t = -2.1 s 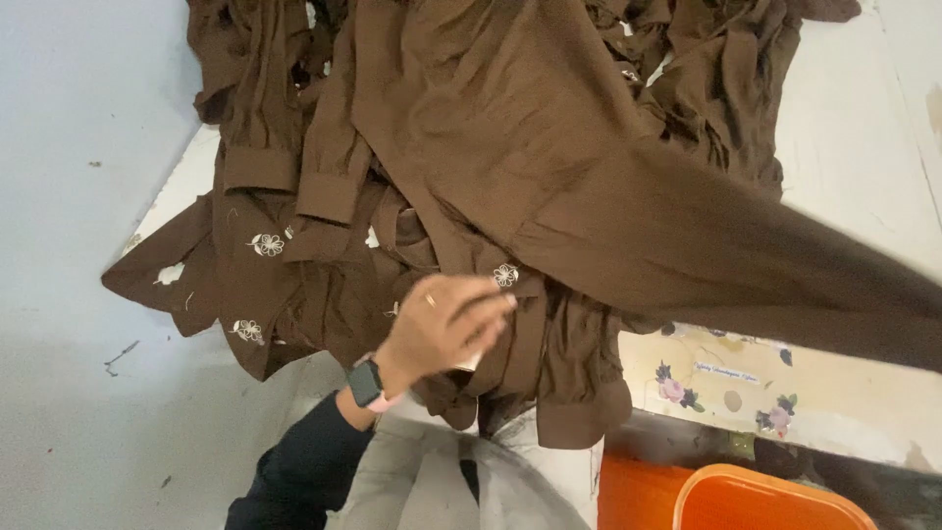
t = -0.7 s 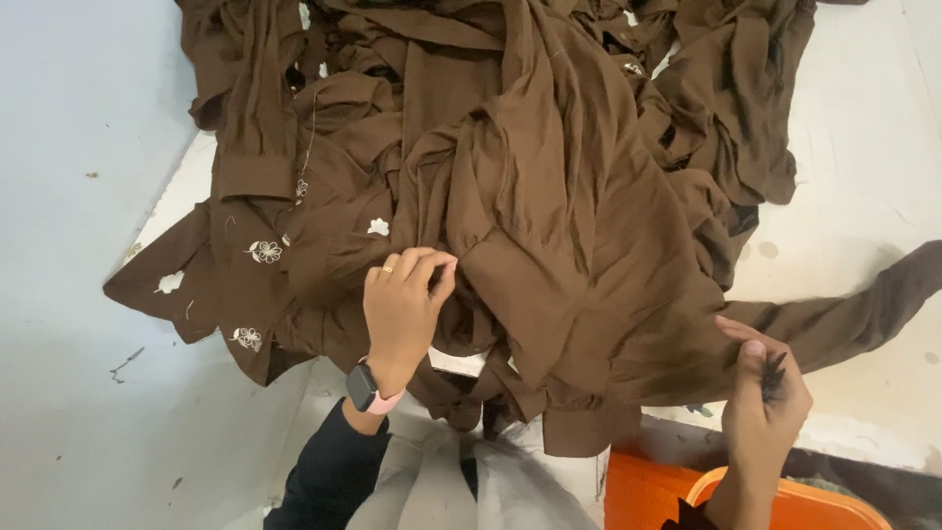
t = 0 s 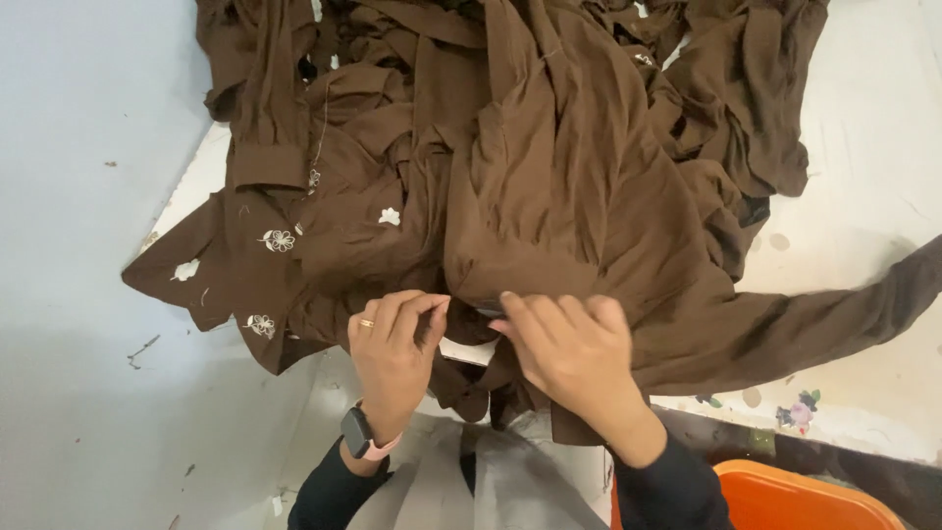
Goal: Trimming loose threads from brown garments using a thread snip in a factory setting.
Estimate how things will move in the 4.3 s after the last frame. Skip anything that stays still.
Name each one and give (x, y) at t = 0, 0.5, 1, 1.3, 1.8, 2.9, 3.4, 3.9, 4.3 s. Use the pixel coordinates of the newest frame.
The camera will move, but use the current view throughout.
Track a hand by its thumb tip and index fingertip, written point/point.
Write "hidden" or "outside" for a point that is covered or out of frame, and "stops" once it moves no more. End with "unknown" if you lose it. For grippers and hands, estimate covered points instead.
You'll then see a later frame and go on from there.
brown long-sleeved shirt: (581, 213) (573, 215) (582, 207) (560, 196) (504, 200) (529, 172) stops
black and teal thread snip: (493, 312) (467, 301) (519, 351) (537, 372) (485, 372) (567, 322) (583, 311) (569, 320) (560, 337)
left hand: (446, 303)/(439, 302) (444, 305)/(442, 305) (478, 174)/(481, 176) (341, 21)/(355, 7) (152, 181)/(136, 153) (485, 235)/(447, 216) (482, 262)/(470, 245) (478, 275)/(461, 226) (516, 329)/(507, 264)
right hand: (504, 315)/(511, 296) (479, 303)/(485, 299) (555, 334)/(522, 312) (563, 337)/(535, 331) (467, 368)/(461, 369) (527, 270)/(523, 259) (546, 279)/(535, 289) (516, 297)/(522, 289) (515, 302)/(511, 316)

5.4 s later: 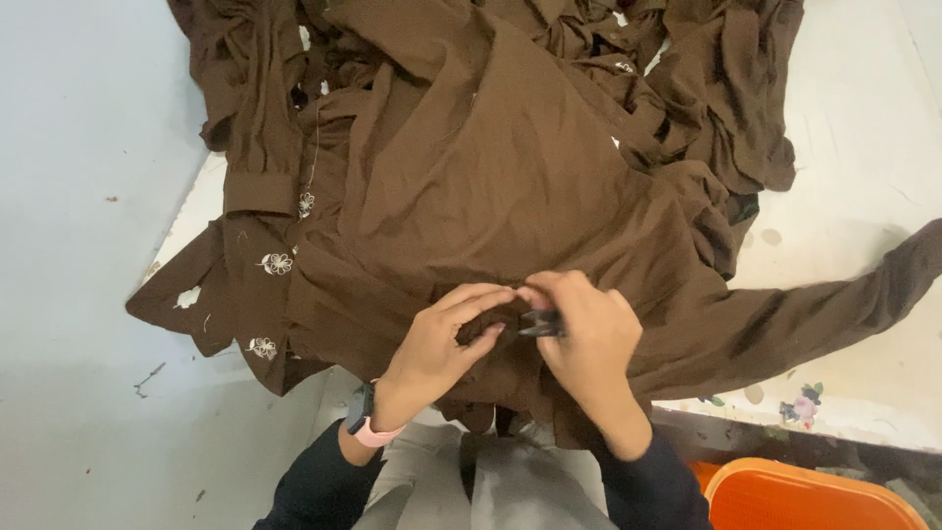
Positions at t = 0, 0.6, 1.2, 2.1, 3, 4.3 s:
black and teal thread snip: (542, 324) (537, 331) (531, 315) (535, 355) (534, 336) (522, 347)
left hand: (502, 324)/(514, 297) (501, 326)/(520, 288) (468, 350)/(466, 327) (454, 351)/(448, 356) (459, 321)/(462, 306) (466, 348)/(482, 355)
right hand: (527, 295)/(529, 285) (514, 325)/(531, 330) (491, 318)/(499, 303) (502, 335)/(490, 343) (512, 334)/(525, 329) (509, 345)/(520, 339)

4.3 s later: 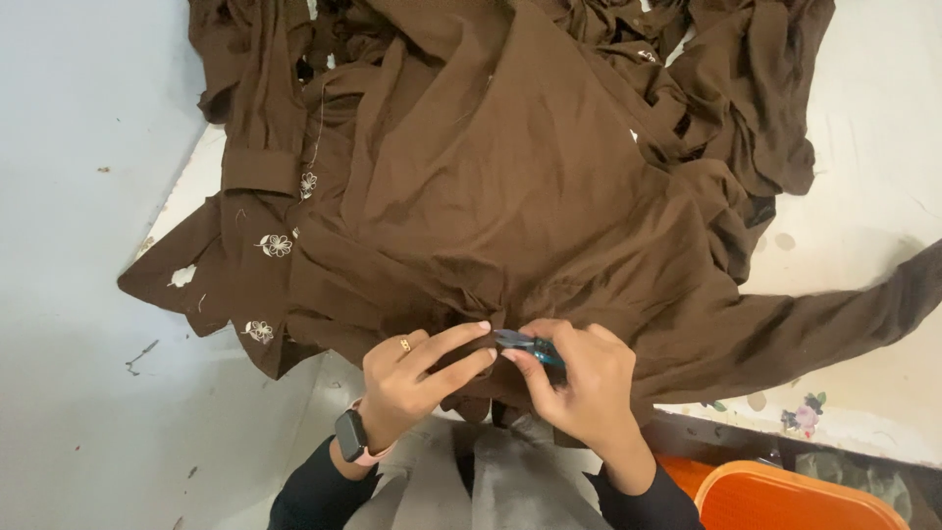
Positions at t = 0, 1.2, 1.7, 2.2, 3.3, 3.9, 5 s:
black and teal thread snip: (530, 346) (560, 352) (566, 350) (530, 362) (534, 364) (564, 348) (508, 387)
left hand: (473, 346)/(488, 354) (444, 345)/(430, 335) (484, 346)/(481, 339) (482, 335)/(491, 348) (470, 403)/(432, 356) (419, 329)/(466, 309) (459, 305)/(452, 293)
right hand: (517, 344)/(528, 338) (527, 343)/(547, 322) (531, 342)/(554, 320) (530, 366)/(552, 376) (513, 356)/(527, 347) (544, 339)/(548, 323) (539, 356)/(507, 350)

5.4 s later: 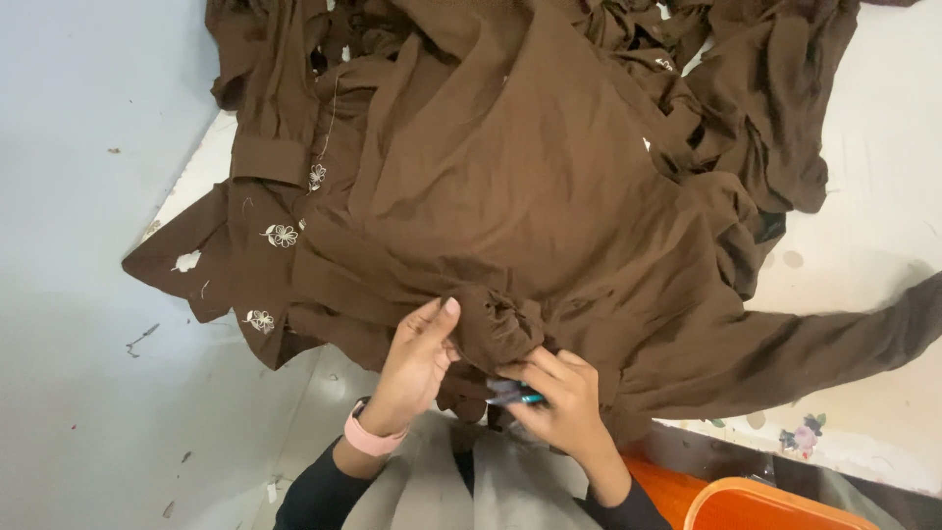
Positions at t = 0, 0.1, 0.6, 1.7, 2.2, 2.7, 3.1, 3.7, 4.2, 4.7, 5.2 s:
black and teal thread snip: (518, 396) (542, 400) (629, 335) (557, 355) (661, 309) (601, 325) (557, 365) (565, 371) (578, 369) (596, 365) (560, 362)
left hand: (454, 302)/(456, 329) (462, 311)/(452, 342) (508, 356)/(518, 342) (496, 337)/(515, 351) (488, 344)/(497, 353) (492, 340)/(483, 356) (502, 356)/(539, 352) (504, 357)/(536, 351) (501, 353)/(529, 363) (502, 346)/(491, 373) (493, 340)/(506, 363)
right hand: (515, 382)/(503, 372) (511, 388)/(516, 373) (602, 319)/(588, 321) (536, 351)/(549, 340) (644, 319)/(637, 294) (584, 328)/(588, 309) (539, 357)/(558, 355) (541, 363)/(563, 356) (549, 356)/(568, 347) (561, 341)/(565, 331) (541, 357)/(553, 345)

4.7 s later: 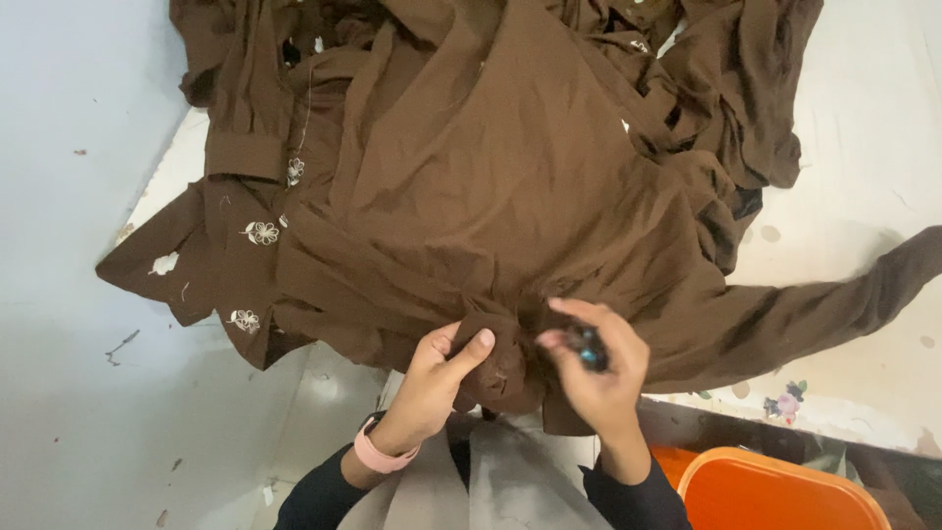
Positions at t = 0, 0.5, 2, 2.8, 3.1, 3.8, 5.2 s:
black and teal thread snip: (584, 346) (549, 345) (545, 356) (514, 357) (551, 379) (687, 326) (571, 347)
left hand: (491, 333)/(481, 360) (481, 327)/(496, 350) (469, 341)/(476, 362) (471, 336)/(484, 365) (471, 344)/(480, 370) (503, 335)/(493, 329) (473, 342)/(463, 311)
right hand: (549, 324)/(552, 314) (530, 342)/(541, 329) (527, 358)/(539, 338) (516, 363)/(537, 350) (518, 373)/(541, 347) (647, 289)/(635, 296) (593, 323)/(566, 309)

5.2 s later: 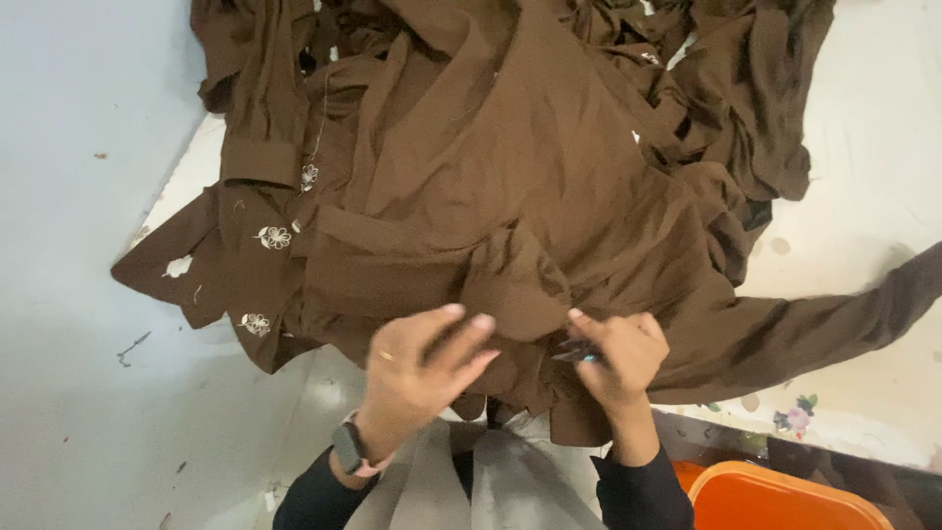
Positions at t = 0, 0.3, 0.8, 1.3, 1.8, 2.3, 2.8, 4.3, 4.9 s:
black and teal thread snip: (580, 352) (574, 371) (624, 296) (633, 285) (630, 287) (579, 293) (650, 311) (640, 419) (569, 318)
left hand: (483, 345)/(473, 313) (506, 335)/(503, 346) (434, 298)/(439, 306) (445, 319)/(416, 264) (426, 299)/(420, 304) (489, 322)/(475, 255) (438, 278)/(459, 285) (519, 350)/(544, 323) (530, 334)/(556, 329)
right hand: (602, 329)/(576, 314) (578, 332)/(572, 332) (577, 292)/(582, 301) (604, 279)/(605, 287) (600, 279)/(603, 285) (554, 287)/(557, 295) (619, 284)/(646, 270) (581, 403)/(583, 405) (602, 316)/(587, 309)

